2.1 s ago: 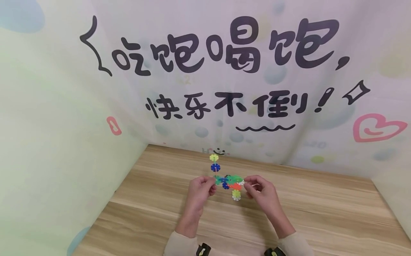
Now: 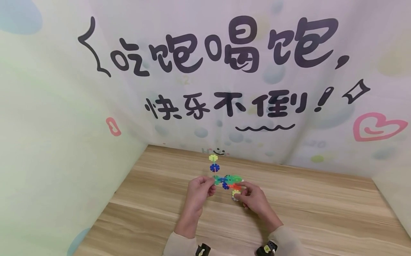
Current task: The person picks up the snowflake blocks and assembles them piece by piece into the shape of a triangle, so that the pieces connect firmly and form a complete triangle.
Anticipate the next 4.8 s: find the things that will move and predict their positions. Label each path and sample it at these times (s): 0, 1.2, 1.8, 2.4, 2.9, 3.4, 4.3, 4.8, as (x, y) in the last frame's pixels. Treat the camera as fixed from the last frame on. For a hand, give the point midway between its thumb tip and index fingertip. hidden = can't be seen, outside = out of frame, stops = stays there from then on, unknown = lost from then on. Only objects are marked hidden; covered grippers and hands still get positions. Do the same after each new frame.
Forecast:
yellow snowflake block: (236, 193) (236, 194) (237, 195) (240, 196) (246, 189) (248, 186) stops
right hand: (234, 190) (233, 194) (234, 196) (236, 196) (245, 189) (248, 186) stops

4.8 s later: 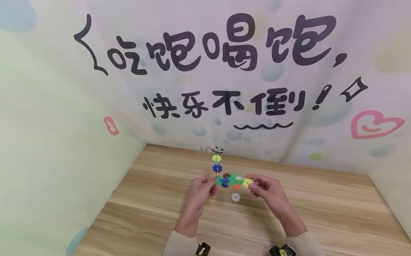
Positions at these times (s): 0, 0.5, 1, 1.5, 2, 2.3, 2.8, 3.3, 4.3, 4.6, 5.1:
multicolored snowflake block assembly: (218, 181) (219, 182) (219, 183) (221, 183) (221, 185) (219, 191) (218, 198) (217, 200) stops
yellow snowflake block: (247, 183) (247, 185) (247, 187) (248, 187) (250, 188) (250, 193) (248, 198) (248, 202) (249, 204) stops
right hand: (247, 181) (247, 184) (246, 185) (248, 186) (250, 187) (249, 191) (248, 195) (248, 188) (238, 179) stops

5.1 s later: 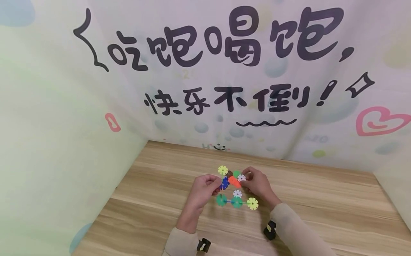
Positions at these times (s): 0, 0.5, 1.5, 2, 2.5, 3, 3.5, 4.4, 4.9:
multicolored snowflake block assembly: (222, 200) (222, 200) (223, 200) (225, 201) (225, 202) (224, 202) (224, 203) (228, 212) (225, 213)
yellow snowflake block: (252, 203) (253, 203) (255, 205) (257, 209) (258, 210) (257, 213) stops

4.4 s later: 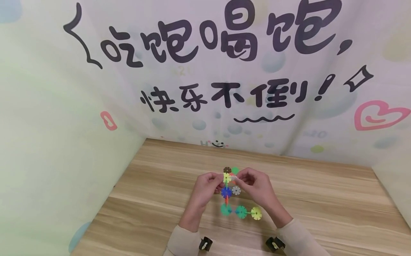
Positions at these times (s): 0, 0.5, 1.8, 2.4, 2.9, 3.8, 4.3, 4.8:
white snowflake block: (236, 190) (236, 190) (236, 190) (237, 190) (239, 190) (243, 182) stops
right hand: (234, 180) (235, 180) (235, 190) (236, 191) (237, 188) (241, 179) stops

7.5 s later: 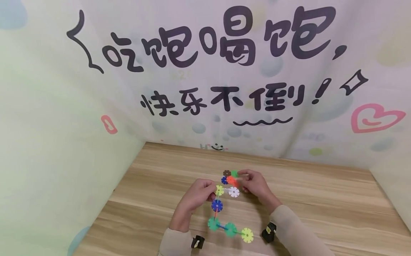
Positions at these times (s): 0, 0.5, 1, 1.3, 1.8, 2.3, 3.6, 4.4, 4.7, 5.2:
multicolored snowflake block assembly: (214, 224) (213, 223) (213, 224) (216, 224) (215, 222) (216, 221) (217, 221) (215, 221) (214, 221) (222, 232)
yellow snowflake block: (247, 235) (246, 234) (246, 235) (247, 231) (247, 230) (248, 227) (250, 230) (248, 230) (248, 232) (254, 233)
orange snowflake block: (236, 183) (236, 182) (237, 182) (238, 183) (241, 186) (244, 187) (243, 188) (241, 187) (242, 185) (240, 189)
right hand: (237, 178) (235, 183) (235, 183) (237, 184) (241, 184) (244, 184) (243, 188) (240, 189) (241, 187) (240, 190)

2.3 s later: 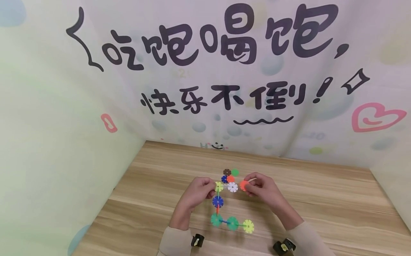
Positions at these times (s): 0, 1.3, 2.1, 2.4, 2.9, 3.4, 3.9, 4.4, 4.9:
multicolored snowflake block assembly: (216, 220) (217, 220) (215, 220) (215, 220) (222, 231) (235, 246) (236, 244) (232, 243) (232, 243)
yellow snowflake block: (248, 226) (251, 228) (248, 229) (248, 231) (254, 232) (263, 231) (261, 224) (258, 224) (258, 225)
white snowflake block: (225, 185) (227, 186) (226, 186) (227, 185) (226, 193) (225, 206) (220, 207) stops
white snowflake block: (232, 187) (235, 188) (234, 187) (235, 186) (233, 192) (231, 201) (225, 202) stops
orange snowflake block: (244, 186) (243, 187) (242, 186) (243, 184) (240, 189) (235, 195) (230, 194) stops
left hand: (215, 187) (216, 189) (217, 188) (218, 189) (220, 186) (229, 197) (225, 198) (222, 197) (222, 197)
right hand: (244, 183) (243, 187) (241, 188) (242, 186) (240, 190) (236, 195) (237, 180) (234, 173) (230, 177)

